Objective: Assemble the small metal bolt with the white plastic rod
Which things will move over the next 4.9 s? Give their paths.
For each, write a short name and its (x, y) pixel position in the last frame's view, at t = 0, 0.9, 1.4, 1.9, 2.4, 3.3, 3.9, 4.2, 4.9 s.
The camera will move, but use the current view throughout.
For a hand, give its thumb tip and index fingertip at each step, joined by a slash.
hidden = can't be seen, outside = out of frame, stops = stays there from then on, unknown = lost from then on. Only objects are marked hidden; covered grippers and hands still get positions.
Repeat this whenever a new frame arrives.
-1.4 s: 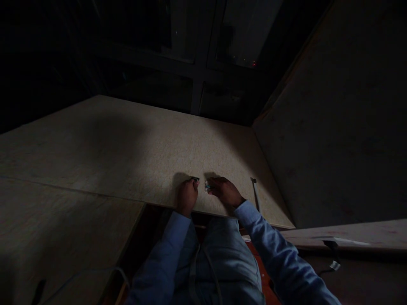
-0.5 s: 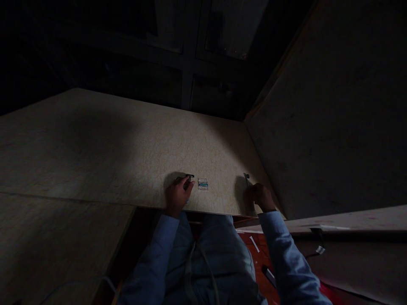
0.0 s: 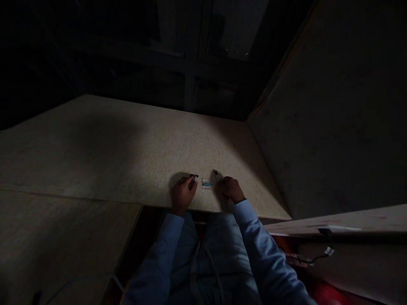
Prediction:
razor handle: (192, 181) (192, 187) (192, 187) (192, 187) (192, 187) (221, 197) (225, 219) (232, 225) (243, 218)
dark razor cartridge: (194, 175) (195, 176) (195, 176) (195, 176) (195, 176) (226, 182) (235, 205) (245, 215) (256, 216)
left hand: (196, 182)/(195, 177) (182, 177)/(183, 177) unknown
right hand: (219, 184)/(220, 187) (249, 191)/(246, 192) (250, 194)/(246, 193) (250, 194)/(246, 193) (250, 194)/(246, 193) (250, 194)/(247, 192) (242, 219)/(235, 197) (250, 226)/(238, 204) (265, 226)/(245, 204)

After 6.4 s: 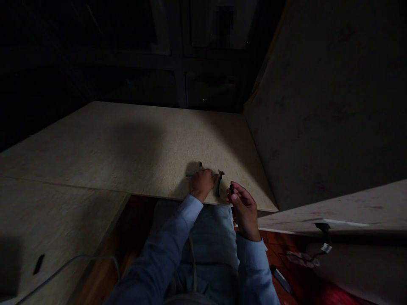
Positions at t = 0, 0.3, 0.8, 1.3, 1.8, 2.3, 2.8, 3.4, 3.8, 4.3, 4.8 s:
razor handle: (219, 182) (221, 179) (219, 178) (216, 178) (212, 178) (206, 184) stops
dark razor cartridge: (232, 189) (232, 189) (233, 191) (233, 191) (229, 191) (228, 190) (222, 190) (213, 184) (213, 188) (213, 194) (217, 197)
white toothbrush: (200, 168) (200, 168) (200, 168) (200, 168) (200, 168) (194, 174) (193, 182) hidden hidden hidden (163, 230)
left hand: (220, 174)/(213, 178) (226, 181)/(221, 178) (219, 180)/(217, 183) (218, 181)/(216, 181) (215, 179)/(216, 181) (204, 179)/(201, 175) (201, 184)/(201, 179) (195, 205)/(201, 199) (193, 214)/(200, 210) (192, 216)/(197, 214) (195, 220)/(200, 219)
right hand: (231, 194)/(232, 184) (233, 195)/(233, 185) (234, 196)/(234, 186) (234, 195)/(233, 186) (231, 195)/(230, 186) (228, 195)/(228, 185) (223, 196)/(222, 184) (217, 190)/(215, 176) (215, 192)/(214, 178) (217, 202)/(211, 183) (221, 203)/(212, 184)

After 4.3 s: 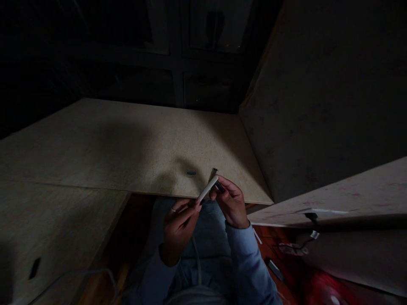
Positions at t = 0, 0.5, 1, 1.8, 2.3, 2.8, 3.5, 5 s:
white toothbrush: (202, 197) (207, 198) (212, 200) (206, 194) (214, 200) (215, 205) (207, 197) (200, 189)
left hand: (199, 209)/(205, 205) (201, 212)/(208, 210) (204, 215)/(211, 212) (199, 211)/(205, 207) (205, 217)/(213, 215) (206, 221)/(209, 218) (202, 215)/(206, 211) (202, 193)/(204, 195)
right hand: (224, 193)/(215, 177) (227, 194)/(217, 177) (229, 194)/(219, 178) (219, 195)/(220, 177) (226, 195)/(223, 180) (230, 197)/(223, 183) (223, 197)/(221, 184) (214, 195)/(216, 182)

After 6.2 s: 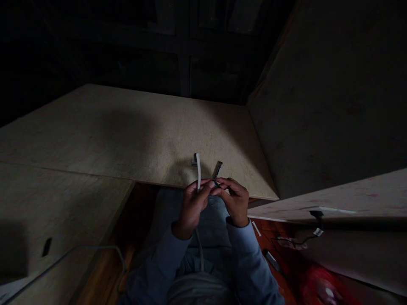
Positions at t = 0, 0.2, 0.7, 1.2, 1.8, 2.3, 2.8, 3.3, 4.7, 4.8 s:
dark razor cartridge: (217, 184) (216, 187) (218, 195) (231, 180) (237, 179) (235, 185) (235, 187) (238, 186) (232, 190) (232, 188)
white toothbrush: (199, 180) (199, 180) (204, 184) (215, 187) (222, 192) (213, 188) (215, 192) (225, 200) (213, 195) (213, 194)
left hand: (214, 182)/(213, 183) (213, 181)/(212, 184) (216, 189)/(215, 195) (214, 191)/(218, 190) (214, 199)/(223, 188) (209, 195)/(214, 185) (213, 200)/(218, 190) (220, 207)/(225, 197) (211, 203)/(212, 195) (212, 203)/(212, 194)
right hand: (213, 188)/(214, 182) (210, 193)/(213, 180) (216, 206)/(215, 184) (229, 188)/(231, 174) (242, 188)/(237, 174) (238, 196)/(231, 176) (239, 196)/(231, 177) (243, 198)/(234, 178) (233, 198)/(229, 179) (235, 197)/(229, 179)

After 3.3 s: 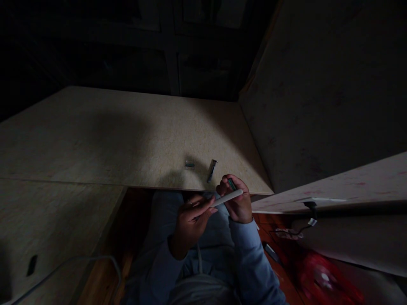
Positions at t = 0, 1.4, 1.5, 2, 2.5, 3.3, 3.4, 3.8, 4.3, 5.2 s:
dark razor cartridge: (231, 185) (226, 189) (226, 188) (230, 184) (234, 183) (228, 182) (231, 183) (248, 180) hidden hidden
white toothbrush: (220, 201) (208, 196) (208, 195) (214, 200) (215, 201) (202, 190) (201, 189) (203, 187) (203, 185) (199, 186)
left hand: (215, 208)/(219, 198) (206, 204)/(207, 196) (207, 204)/(206, 195) (211, 209)/(212, 201) (213, 209)/(212, 202) (203, 198)/(203, 194) (202, 197)/(202, 193) (205, 195)/(202, 189) (204, 195)/(200, 190) (200, 193)/(197, 189)
right hand: (237, 197)/(228, 177) (227, 198)/(223, 179) (229, 197)/(222, 178) (235, 197)/(227, 179) (241, 193)/(230, 176) (232, 190)/(228, 174) (232, 190)/(231, 175) (248, 186)/(247, 177) (260, 176)/(258, 177) (261, 178)/(262, 178)

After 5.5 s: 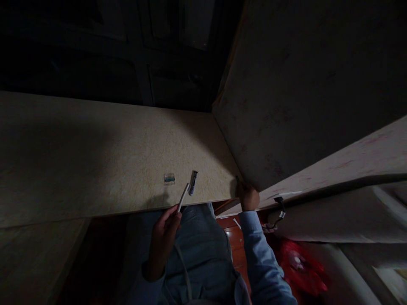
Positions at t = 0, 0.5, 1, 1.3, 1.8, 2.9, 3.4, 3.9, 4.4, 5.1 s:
razor handle: (193, 183) (193, 183) (193, 183) (193, 183) (193, 183) (193, 183) (193, 183) (194, 184) (199, 180) (202, 180)
razor cartridge in clear case: (169, 179) (169, 179) (169, 179) (169, 179) (169, 179) (169, 179) (170, 179) (172, 178) (172, 179) (183, 179)
white toothbrush: (180, 205) (175, 207) (176, 209) (176, 209) (219, 177) (228, 174) stops
left hand: (182, 212)/(179, 206) (176, 216)/(175, 208) (176, 215)/(178, 207) (177, 218)/(176, 210) (180, 219)/(178, 213) (191, 196)/(192, 192) (178, 181)/(180, 176) (171, 181)/(173, 181) (167, 179)/(170, 183) (185, 183)/(184, 175)
right hand: (240, 185)/(241, 184) (239, 186)/(240, 183) (181, 214)/(179, 210) (174, 214)/(174, 213) (215, 178)/(217, 181) (230, 181)/(228, 180) (218, 189)/(214, 186) (194, 182)/(198, 177) (197, 183)/(198, 176) (201, 183)/(200, 178)

